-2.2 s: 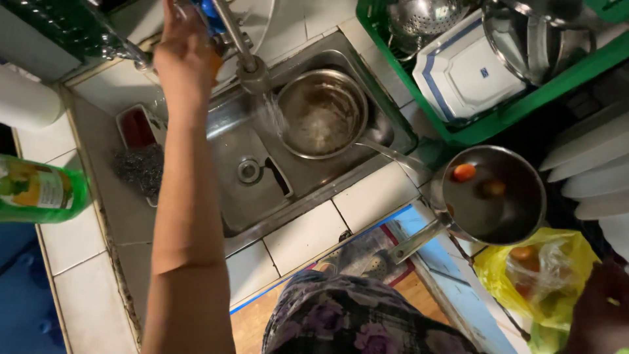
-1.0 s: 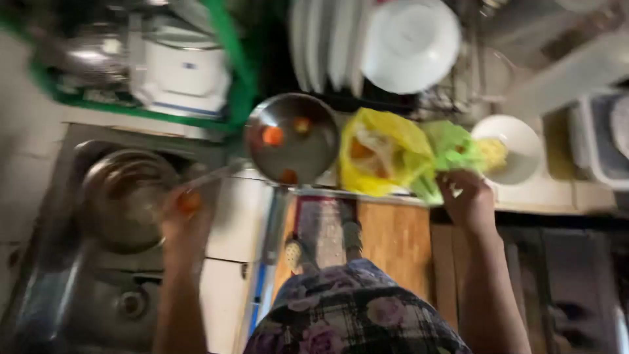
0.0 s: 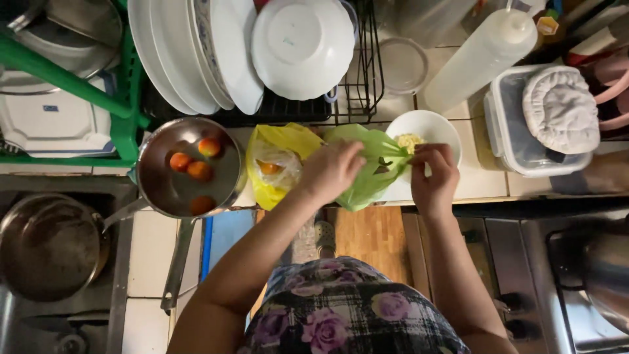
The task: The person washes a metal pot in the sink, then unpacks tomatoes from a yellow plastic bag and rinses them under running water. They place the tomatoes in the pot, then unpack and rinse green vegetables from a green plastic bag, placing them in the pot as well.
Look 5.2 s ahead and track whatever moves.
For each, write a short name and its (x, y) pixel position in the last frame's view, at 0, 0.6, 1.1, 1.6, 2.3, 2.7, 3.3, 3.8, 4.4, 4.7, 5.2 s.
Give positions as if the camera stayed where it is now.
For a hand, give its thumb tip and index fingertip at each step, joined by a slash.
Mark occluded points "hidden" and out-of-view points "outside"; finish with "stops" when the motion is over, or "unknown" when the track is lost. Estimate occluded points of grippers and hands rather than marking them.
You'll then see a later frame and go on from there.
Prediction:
green plastic bag: (369, 162) (359, 163) (357, 165) (352, 163) (361, 168) (354, 170) stops
small clear plastic bag: hidden hidden (354, 157) (363, 161) (428, 156) (368, 165) (189, 232) (137, 254) (212, 214) (264, 196) (323, 183)
long green chili pepper: hidden hidden hidden hidden (420, 150) (349, 143) (199, 207) (157, 224) (228, 191) (278, 179) (336, 169)
long green chili pepper: hidden hidden hidden hidden (423, 160) (372, 160) (215, 207) (170, 227) (242, 200) (285, 189) (337, 180)
left hand: (363, 164)/(362, 153) (357, 184)/(356, 176) (320, 187)/(333, 145) (321, 189)/(326, 139) (352, 171)/(343, 169) (360, 161)/(367, 167) (216, 242)/(204, 226) (168, 261)/(167, 251) (238, 227)/(235, 213) (268, 215)/(267, 194) (321, 200)/(319, 195)
right hand: (417, 155)/(412, 161) (385, 178)/(391, 172) (344, 190)/(345, 182) (353, 179)/(356, 176) (465, 144)/(455, 150) (412, 147)/(402, 150) (220, 167)/(224, 173) (175, 195)/(183, 205) (281, 159)/(278, 160) (308, 173)/(306, 165) (359, 173)/(355, 172)

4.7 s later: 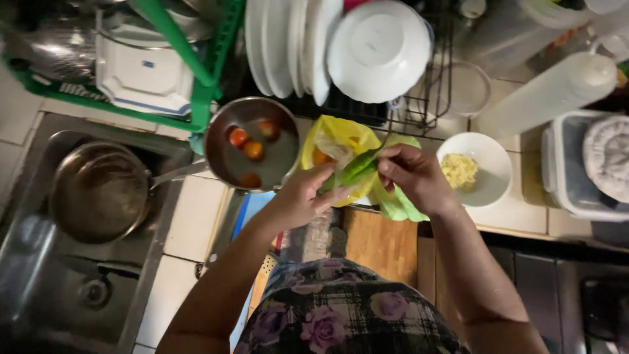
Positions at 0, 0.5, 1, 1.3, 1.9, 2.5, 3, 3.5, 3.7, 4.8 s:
green plastic bag: (401, 192) (401, 192) (401, 192) (401, 192) (401, 192) (401, 192) (401, 192) (401, 192) (409, 175) (424, 166)
small clear plastic bag: (352, 175) (406, 175) (431, 189) (424, 185) (409, 199) (407, 207) (407, 211) (403, 215) (382, 210) (409, 208)
long green chili pepper: (358, 165) (411, 167) (431, 181) (420, 177) (402, 183) (407, 195) (406, 201) (403, 210) (380, 208) (412, 199)
long green chili pepper: (362, 175) (410, 178) (423, 195) (422, 192) (411, 198) (407, 211) (404, 213) (400, 220) (375, 216) (414, 212)
left hand: (349, 194)/(351, 175) (395, 191)/(392, 187) (416, 199)/(408, 205) (415, 194)/(411, 203) (401, 197)/(395, 202) (404, 211)/(396, 215) (409, 205)/(401, 221) (407, 206)/(403, 227) (380, 199)/(369, 225) (400, 215)/(400, 215)
right hand: (382, 166)/(380, 159) (429, 176)/(424, 174) (445, 196)/(434, 189) (446, 194)/(437, 186) (433, 200)/(427, 193) (427, 210)/(423, 205) (429, 209)/(424, 204) (427, 208)/(425, 205) (423, 194)/(425, 196) (436, 180)/(426, 185)

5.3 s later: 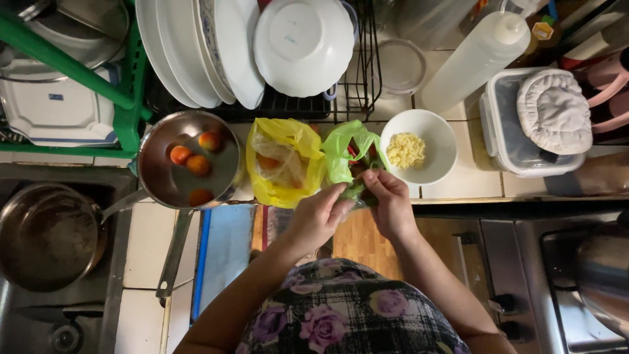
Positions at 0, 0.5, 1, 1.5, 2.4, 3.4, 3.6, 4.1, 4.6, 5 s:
small clear plastic bag: (354, 195) (346, 194) (340, 195) (328, 194) (341, 194) (344, 197) (344, 196) (333, 196) (341, 178) (334, 189)
long green chili pepper: (353, 190) (345, 189) (340, 187) (329, 187) hidden (351, 204) (348, 204) (342, 186) (341, 169) (334, 177)
long green chili pepper: hidden hidden hidden hidden hidden hidden hidden (332, 200) (344, 178) (338, 191)
left hand: (351, 204)/(349, 186) (342, 202)/(341, 185) (341, 198)/(342, 184) (330, 201)/(328, 187) (337, 202)/(342, 190) (343, 192)/(341, 204) (344, 186)/(341, 208) (339, 170)/(329, 204) (353, 177)/(342, 180) (346, 174)/(340, 185)
right hand: (365, 169)/(359, 180) (356, 174)/(351, 182) (345, 177)/(351, 179) (368, 177)/(373, 173) (356, 189)/(347, 183) (361, 189)/(354, 179) (363, 186)/(356, 177) (362, 183)/(355, 178) (368, 173)/(359, 166) (366, 170)/(358, 162)

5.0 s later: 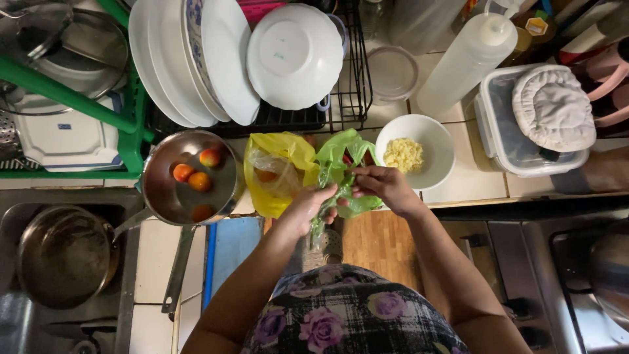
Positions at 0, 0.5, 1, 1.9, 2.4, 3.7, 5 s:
long green chili pepper: (327, 187) (328, 185) (330, 187) (334, 187) (334, 184) (332, 184) (339, 194)
long green chili pepper: (332, 200) (326, 206) (324, 209) (329, 211) (323, 211) (321, 207) hidden
left hand: (339, 184)/(333, 194) (343, 190)/(337, 196) (342, 193)/(340, 202) (341, 199)/(341, 198) (344, 194)/(336, 192) (344, 199)/(339, 194) (336, 196)/(337, 192)
right hand: (359, 178)/(352, 170) (357, 183)/(351, 174) (356, 186)/(351, 179) (354, 177)/(353, 171) (350, 188)/(348, 179) (356, 182)/(353, 186) (357, 188)/(354, 183)

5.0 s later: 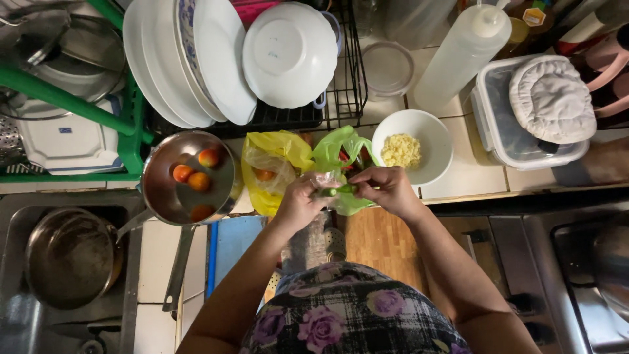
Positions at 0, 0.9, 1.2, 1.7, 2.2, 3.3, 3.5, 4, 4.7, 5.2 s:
small clear plastic bag: (330, 187) (332, 189) (334, 190) (331, 187) (335, 196) (262, 218) (206, 239) outside outside outside
long green chili pepper: (336, 191) (337, 194) (340, 196) (333, 194) (338, 202) (255, 186) (202, 208) outside (1, 334) (36, 307)
long green chili pepper: hidden hidden hidden hidden hidden (262, 232) (206, 246) outside outside outside
left hand: (333, 192)/(334, 188) (323, 188)/(329, 183) (325, 189)/(332, 185) (327, 190)/(331, 186) (334, 189)/(335, 189) (246, 187)/(265, 164) (208, 243)/(215, 216) outside outside outside
right hand: (354, 184)/(351, 179) (348, 181)/(346, 171) (350, 182)/(349, 175) (355, 178)/(353, 174) (360, 183)/(359, 177) (345, 167)/(356, 168) (261, 173)/(266, 172) outside outside outside

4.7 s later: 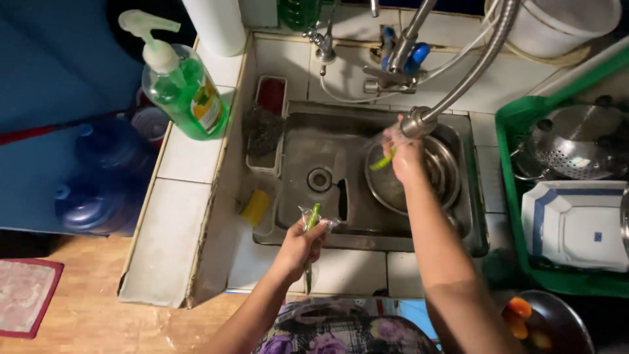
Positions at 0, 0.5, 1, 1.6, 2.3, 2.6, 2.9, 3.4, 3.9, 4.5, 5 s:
small clear plastic bag: (313, 226) (336, 225) (328, 231) (327, 235) (323, 241) (334, 239) (343, 239) (351, 243) (405, 254) (400, 243) (342, 230)
long green chili pepper: (384, 160) (396, 177) (391, 155) (387, 128) (387, 125) (390, 153) (413, 150) (440, 183) (518, 316) hidden hidden
long green chili pepper: (311, 241) (332, 242) (324, 248) (324, 251) (321, 256) (329, 257) (337, 254) (353, 256) (410, 255) (401, 242) (383, 168)
left hand: (325, 221)/(323, 226) (346, 223)/(344, 233) (337, 231)/(337, 241) (337, 236)/(338, 249) (332, 240)/(335, 256) (340, 240)/(342, 254) (351, 240)/(351, 255) (360, 242)/(367, 249) (419, 255)/(415, 244) (423, 241)/(420, 231) (347, 234)/(348, 240)
right hand: (386, 126)/(389, 122) (385, 131)/(385, 149) (394, 141)/(382, 140) (378, 133)/(385, 115) (378, 133)/(383, 121) (388, 143)/(387, 160) (412, 147)/(417, 147) (442, 182)/(452, 174) (534, 331)/(541, 323) (424, 230)/(427, 217) (389, 133)/(384, 135)

